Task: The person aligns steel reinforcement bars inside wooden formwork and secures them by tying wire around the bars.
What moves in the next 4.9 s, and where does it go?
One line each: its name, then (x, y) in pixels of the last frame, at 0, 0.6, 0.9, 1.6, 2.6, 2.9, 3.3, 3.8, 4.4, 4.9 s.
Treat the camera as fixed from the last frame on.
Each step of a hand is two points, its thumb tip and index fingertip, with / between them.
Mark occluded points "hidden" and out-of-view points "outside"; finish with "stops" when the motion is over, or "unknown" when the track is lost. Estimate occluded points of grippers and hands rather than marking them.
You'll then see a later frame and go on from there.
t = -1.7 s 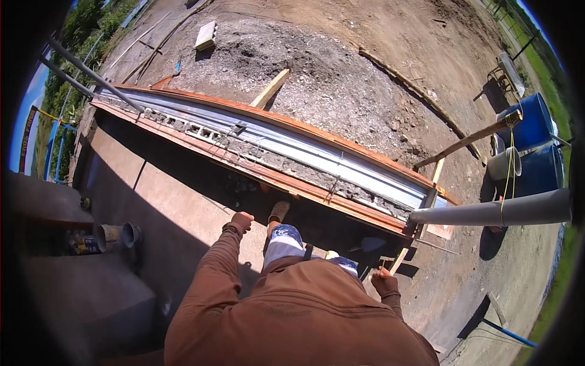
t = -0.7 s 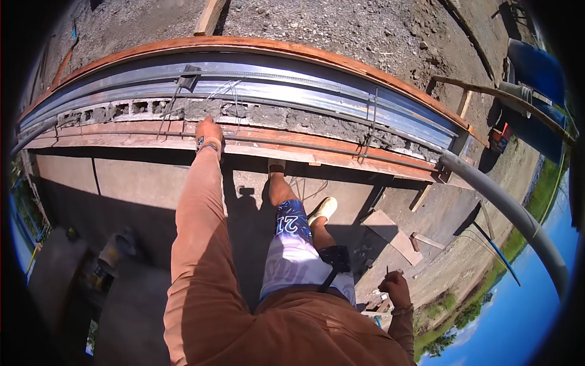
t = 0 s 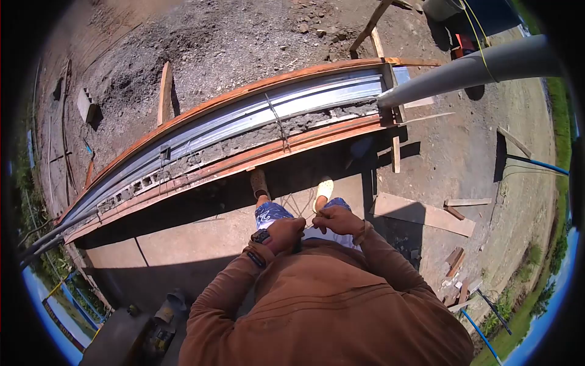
piece of tie wire: (309, 227) (297, 215) (272, 184) hidden (276, 128) (279, 130) (280, 129) (288, 129) (283, 130) (282, 132)
long steel rebar: (224, 137) (224, 137) (224, 137) (228, 149) (235, 144) (234, 144) (224, 141) stops
left hand: (303, 233)/(301, 230) (293, 225)/(292, 219) (267, 187)/(269, 189) (251, 127)/(251, 131) (272, 124)/(276, 125) (272, 125)/(275, 127) (272, 123)/(271, 126) stops
right hand: (316, 221)/(316, 223) (307, 227)/(310, 221) (279, 187)/(284, 192) (303, 126)/(302, 123) (292, 116)/(292, 115) (292, 117)/(293, 116) (291, 117)/(292, 117) (298, 126)/(302, 130) (293, 128)/(295, 132) (287, 129)/(289, 136)

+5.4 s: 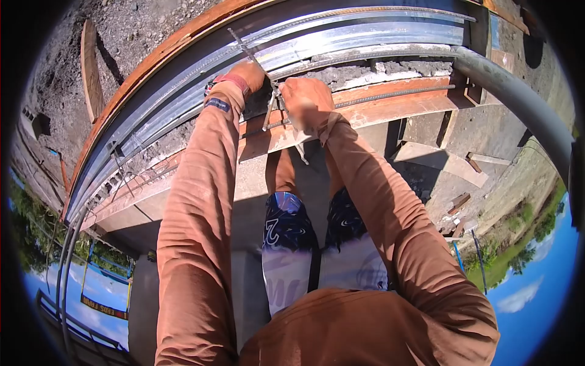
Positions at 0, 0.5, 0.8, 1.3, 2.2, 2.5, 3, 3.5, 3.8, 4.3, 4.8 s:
long steel rebar: (187, 115) (182, 120) (193, 110) (199, 110) stops
left hand: (259, 74)/(258, 75) (252, 97)/(247, 95) (273, 80)/(272, 87) (286, 85)/(280, 92) (282, 95)/(292, 92) (284, 94)/(295, 93) (289, 95)/(300, 93) (295, 86)/(306, 88) (291, 81)/(302, 80) (285, 84)/(300, 84) (294, 100)/(303, 102)
right hand: (283, 85)/(291, 91) (281, 85)/(288, 91) (280, 87)/(287, 95) (286, 92)/(285, 87) (295, 91)/(295, 89) (298, 92)/(298, 89) (297, 90)/(294, 86) (294, 77)/(294, 73) (280, 66)/(281, 63) (287, 63)/(284, 59) (279, 68)/(292, 67)

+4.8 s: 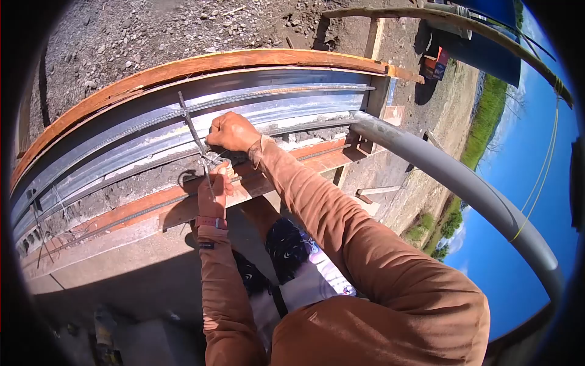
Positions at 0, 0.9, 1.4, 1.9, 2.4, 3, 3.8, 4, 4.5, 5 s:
left hand: (221, 170)/(226, 171) (205, 167)/(192, 154) (212, 168)/(190, 155) (218, 160)/(191, 155) (209, 160)/(191, 153) (208, 160)/(192, 155) (197, 154)/(182, 149) (200, 170)/(188, 158) (184, 168)/(180, 160) (180, 167)/(176, 168)
right hand: (210, 138)/(220, 137) (210, 145)/(222, 143) (222, 134)/(222, 131) (208, 126)/(211, 132) (209, 123)/(212, 126) (202, 125)/(209, 132) (180, 168)/(182, 163) (193, 168)/(183, 164) (200, 161)/(179, 158) (205, 148)/(217, 151)

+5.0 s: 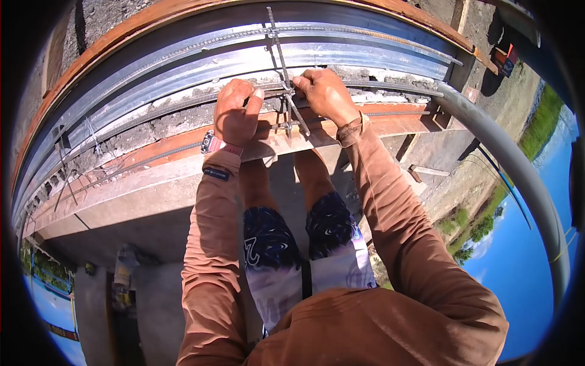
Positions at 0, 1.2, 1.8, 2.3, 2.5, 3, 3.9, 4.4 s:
piece of tie wire: (287, 91) (281, 89) (276, 89) (271, 90) hidden hidden (293, 85) (288, 85)
wire-twisting nail: hidden hidden hidden hidden hidden hidden (298, 77) (279, 50)
long steel rebar: (174, 108) (172, 110) (165, 110) (167, 109) (169, 109) (154, 115) (172, 110) (175, 106)
left hand: (259, 93)/(252, 93) (256, 87)/(252, 85) (250, 89)/(248, 90) (258, 91)/(256, 88) (257, 85)/(269, 67) (278, 88)/(293, 76) (289, 80)/(280, 80) (284, 90)/(275, 90)
right hand: (292, 77)/(302, 84) (288, 80)/(288, 75) (264, 100)/(267, 96) (284, 83)/(282, 87) (266, 106)/(274, 104) (251, 110)/(253, 107) (307, 73)/(310, 72) (281, 46)/(292, 50)

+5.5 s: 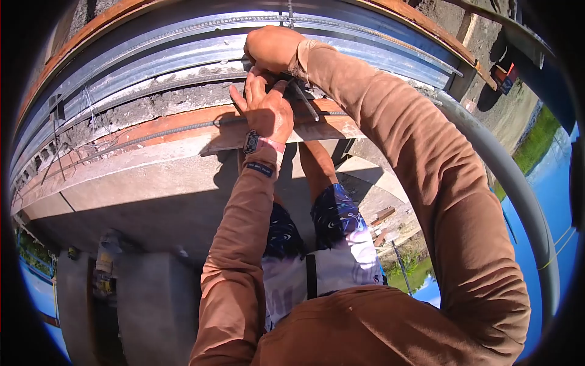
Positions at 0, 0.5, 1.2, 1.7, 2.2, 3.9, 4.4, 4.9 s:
wire-twisting nail: hidden (261, 60) hidden hidden hidden (152, 231) (180, 335) (288, 293)
left hand: (289, 94)/(285, 83) (280, 94)/(280, 82) (290, 101)/(283, 84) (283, 104)/(272, 86) (276, 101)/(269, 85) (166, 240)/(165, 237) (187, 337)/(188, 326) (151, 285)/(147, 273)
right hand: (258, 68)/(260, 60) (272, 66)/(265, 59) (343, 200)/(342, 203) (357, 191)/(352, 197) (356, 185)/(348, 191) (396, 199)/(394, 204) (192, 344)/(185, 331) (274, 293)/(266, 286)

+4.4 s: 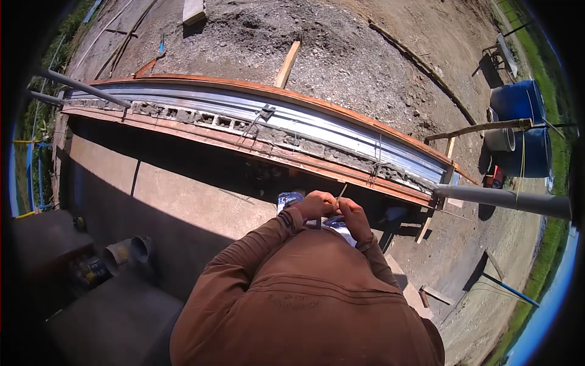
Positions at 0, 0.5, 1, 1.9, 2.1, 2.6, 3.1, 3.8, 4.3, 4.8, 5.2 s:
hatchet with metal rod handle: (262, 117) (262, 117) (262, 117) (262, 117) (262, 116) (260, 120) (246, 122) (241, 160) (259, 189) hidden hidden
wire-twisting nail: (342, 192) (367, 264) hidden hidden hidden (333, 244) hidden hidden hidden (263, 222) (262, 222)
left hand: (334, 207)/(334, 207) (282, 215)/(278, 212) (291, 148)/(282, 135) (284, 152)/(283, 147) (243, 143)/(241, 139) (241, 135)/(240, 135) (235, 138)/(233, 139) (228, 187)/(226, 188) (249, 194)/(247, 195) (259, 173)/(260, 174) (284, 190)/(283, 191)
right hand: (343, 202)/(337, 202) (357, 263)/(350, 261) (305, 306)/(303, 306) (323, 256)/(319, 261) (325, 246)/(320, 251) (327, 246)/(323, 250) (314, 255)/(311, 259) (299, 270)/(297, 274) (275, 248)/(270, 248) (259, 221)/(256, 220) (259, 221)/(257, 219)

